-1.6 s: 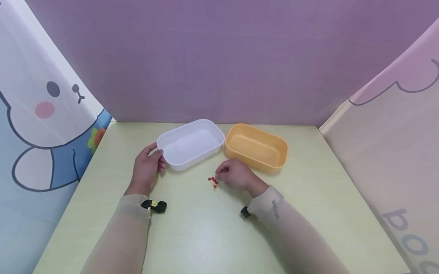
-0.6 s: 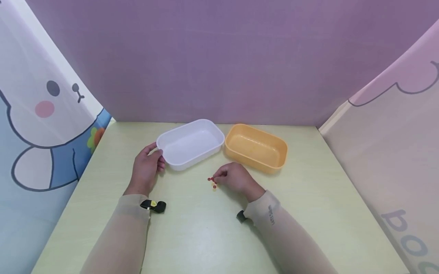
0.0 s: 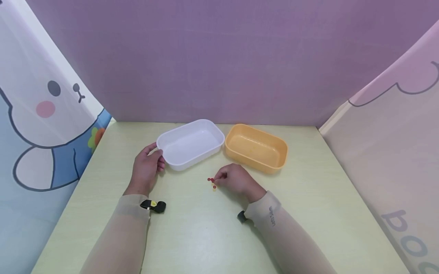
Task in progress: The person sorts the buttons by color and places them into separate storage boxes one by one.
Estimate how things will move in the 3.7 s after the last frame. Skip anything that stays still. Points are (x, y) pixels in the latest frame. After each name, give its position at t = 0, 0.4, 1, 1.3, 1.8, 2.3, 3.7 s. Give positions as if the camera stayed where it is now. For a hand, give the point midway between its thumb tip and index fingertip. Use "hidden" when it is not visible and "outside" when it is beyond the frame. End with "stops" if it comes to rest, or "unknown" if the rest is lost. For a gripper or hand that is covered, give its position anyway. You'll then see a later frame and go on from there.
small red button: hidden hidden (217, 181) (217, 179) (218, 171) (218, 149) (214, 130)
right hand: (214, 183) (215, 182) (217, 178) (216, 177) (218, 169) (217, 147) (214, 129)

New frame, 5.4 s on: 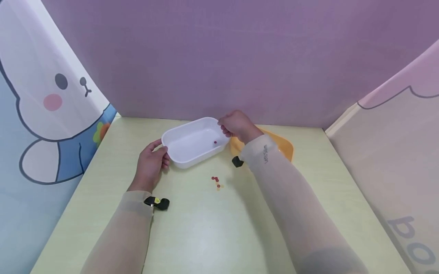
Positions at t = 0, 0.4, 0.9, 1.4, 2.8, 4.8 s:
right hand: (218, 125) (218, 133) (219, 144) (219, 158) (214, 176) (218, 174)

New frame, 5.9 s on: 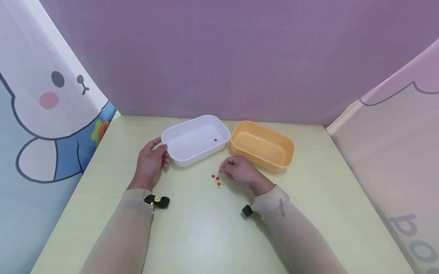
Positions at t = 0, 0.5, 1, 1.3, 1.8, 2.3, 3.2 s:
small red button: (220, 172) (222, 168) (225, 159) (225, 153) (226, 144) (223, 136) (222, 125)
right hand: (220, 169) (221, 166) (225, 158) (225, 151) (224, 142) (222, 134) (221, 123)

